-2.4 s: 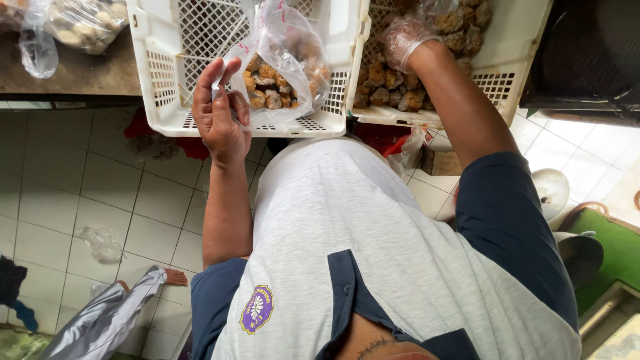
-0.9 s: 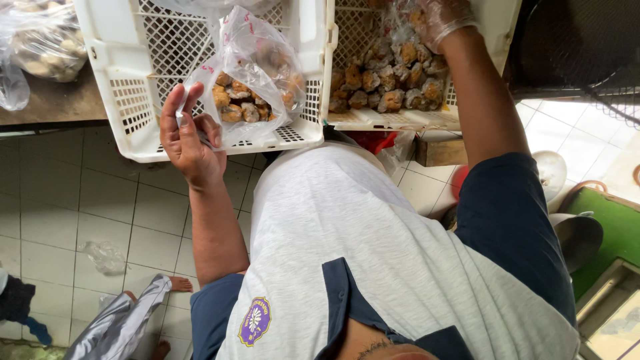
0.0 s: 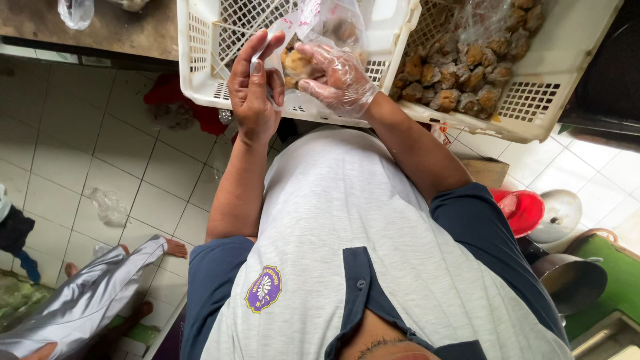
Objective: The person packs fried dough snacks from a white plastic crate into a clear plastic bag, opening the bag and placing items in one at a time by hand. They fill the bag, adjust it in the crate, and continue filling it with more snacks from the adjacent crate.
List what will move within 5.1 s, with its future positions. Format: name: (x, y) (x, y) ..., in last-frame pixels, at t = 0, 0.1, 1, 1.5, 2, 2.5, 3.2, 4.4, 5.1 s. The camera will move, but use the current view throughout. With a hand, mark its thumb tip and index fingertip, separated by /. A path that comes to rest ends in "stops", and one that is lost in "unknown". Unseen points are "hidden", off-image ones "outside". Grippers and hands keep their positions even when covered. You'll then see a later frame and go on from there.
clear plastic bag with red print: (322, 42) (322, 40) (320, 52) (316, 44) (321, 47) (321, 49) (319, 46) (320, 51) (322, 56)
fried dough snack: hidden hidden (411, 59) (345, 63) hidden hidden hidden hidden hidden
left hand: (259, 64)/(260, 34) (260, 63)/(262, 33) (249, 69)/(252, 40) (255, 68)/(258, 38) (253, 71)/(259, 42) (251, 68)/(256, 39) (254, 66)/(259, 37) (251, 70)/(257, 41) (246, 72)/(251, 43)
right hand: (301, 83)/(296, 48) (309, 76)/(302, 47) (408, 71)/(418, 47) (352, 73)/(323, 56) (418, 25)/(427, 18) (391, 75)/(397, 55) (424, 50)/(402, 44) (439, 54)/(427, 49) (391, 57)/(390, 57)

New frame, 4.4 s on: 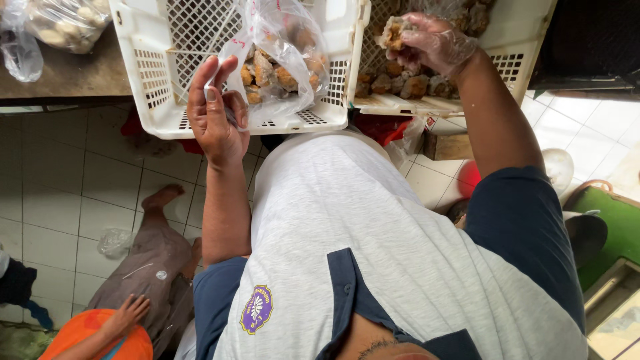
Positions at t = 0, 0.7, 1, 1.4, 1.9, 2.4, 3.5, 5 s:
clear plastic bag with red print: (278, 60) (281, 64) (278, 64) (281, 59) (281, 48) (281, 60) (280, 60) (273, 45)
fried dough snack: hidden hidden hidden (425, 54) (263, 78) hidden hidden hidden
fried dough snack: hidden hidden hidden hidden hidden (411, 82) (407, 63) hidden
left hand: (212, 91)/(211, 61) (206, 94)/(206, 64) (203, 94)/(204, 63) (210, 92)/(210, 63) (208, 91)/(209, 60) (199, 93)/(202, 64) (206, 92)/(208, 63) (223, 86)/(220, 51)
right hand: (401, 40)/(388, 35) (353, 51)/(352, 51) (404, 71)/(415, 51) (422, 50)/(420, 36) (264, 90)/(258, 77) (401, 96)/(411, 71) (409, 56)/(396, 60) (310, 86)/(291, 70)

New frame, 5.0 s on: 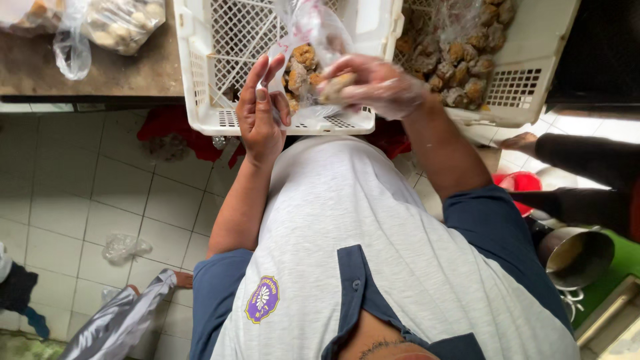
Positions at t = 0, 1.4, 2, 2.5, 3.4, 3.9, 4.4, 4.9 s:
fried dough snack: hidden hidden hidden hidden hidden (482, 17) (302, 81) hidden
left hand: (261, 91)/(262, 59) (265, 96)/(258, 66) (252, 104)/(249, 74) (250, 106)/(243, 75) (264, 104)/(254, 70) (264, 109)/(250, 70) (264, 99)/(256, 66) (263, 100)/(257, 68)
right hand: (345, 94)/(327, 79) (334, 83)/(316, 82) (442, 9)/(444, 6) (455, 23)/(459, 17) (480, 28)/(484, 30) (458, 33)/(474, 14) (302, 99)/(293, 69) (457, 27)/(458, 26)

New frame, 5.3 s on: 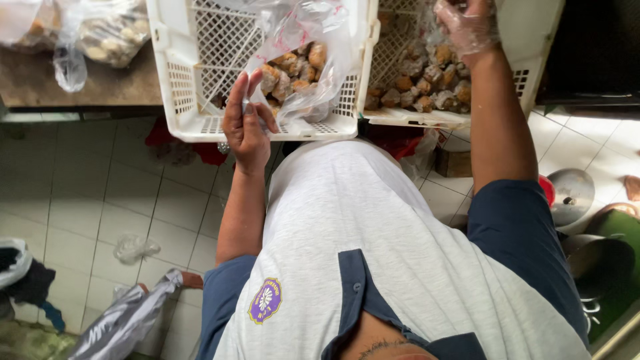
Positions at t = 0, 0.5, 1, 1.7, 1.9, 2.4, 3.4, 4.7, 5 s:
clear plastic bag with red print: (303, 65) (292, 69) (296, 73) (295, 54) (294, 73) stops
left hand: (250, 105)/(241, 74) (241, 109)/(234, 78) (239, 109)/(232, 79) (246, 106)/(238, 75) (241, 111)/(234, 80) (241, 108)/(236, 79) (236, 109)/(229, 80) (240, 110)/(235, 81) (242, 109)/(237, 79)
right hand: (434, 8)/(435, 0) (311, 95)/(303, 83) (457, 43)/(464, 43) (295, 99)/(280, 76) (324, 95)/(320, 91) (455, 60)/(447, 39) unknown

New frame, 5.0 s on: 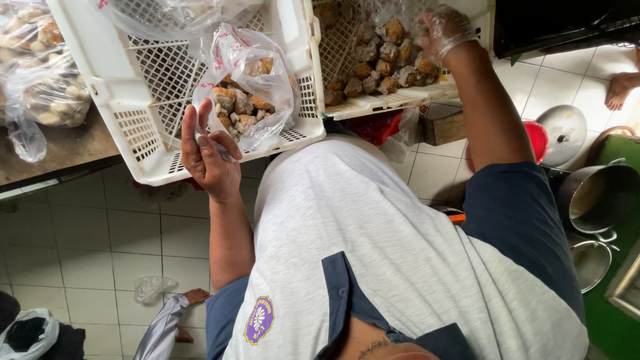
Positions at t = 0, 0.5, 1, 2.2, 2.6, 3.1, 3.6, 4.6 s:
left hand: (202, 136)/(189, 108) (222, 125)/(199, 100) (211, 133)/(186, 106) (213, 131)/(195, 105) (215, 131)/(199, 104) (206, 138)/(190, 111) (212, 133)/(196, 108) (205, 133)/(181, 113)
right hand: (421, 41)/(421, 17) (407, 27)/(411, 10) (256, 122)/(243, 105) (357, 49)/(358, 37) (303, 92)/(297, 77) (400, 88)/(424, 73) (360, 71)/(346, 55) (405, 61)/(398, 44)

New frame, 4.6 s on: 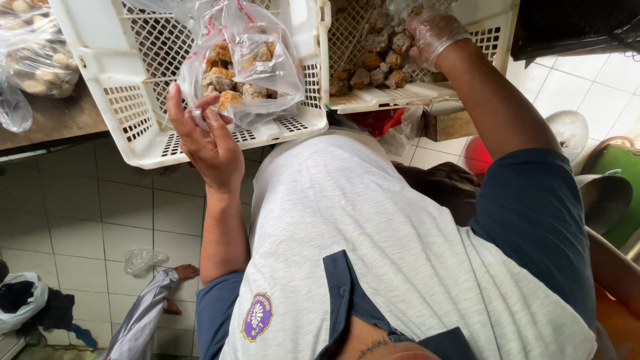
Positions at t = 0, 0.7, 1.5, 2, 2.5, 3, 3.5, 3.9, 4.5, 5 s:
clear plastic bag with red print: (242, 68) (252, 66) (253, 67) (253, 68) (245, 58) (259, 67) stops
crumpled clear plastic liner: (408, 10) (408, 10) (398, 8) (394, 11) (407, 18) (407, 18) (407, 18) (408, 24) (409, 31) (410, 35)
left hand: (205, 114)/(180, 90) (226, 111)/(195, 81) (212, 123)/(184, 87) (214, 123)/(189, 85) (221, 118)/(191, 80) (218, 126)/(189, 86) (213, 132)/(181, 89) (216, 123)/(188, 87) (216, 129)/(188, 93) (213, 130)/(184, 91)
right hand: (419, 50)/(413, 31) (343, 67)/(320, 62) (406, 4)/outside (406, 34)/(410, 18) (274, 113)/(250, 99) (347, 39)/(343, 33) (402, 64)/(395, 50) (360, 42)/(352, 31) (393, 29)/(396, 18) (410, 76)/(417, 63)

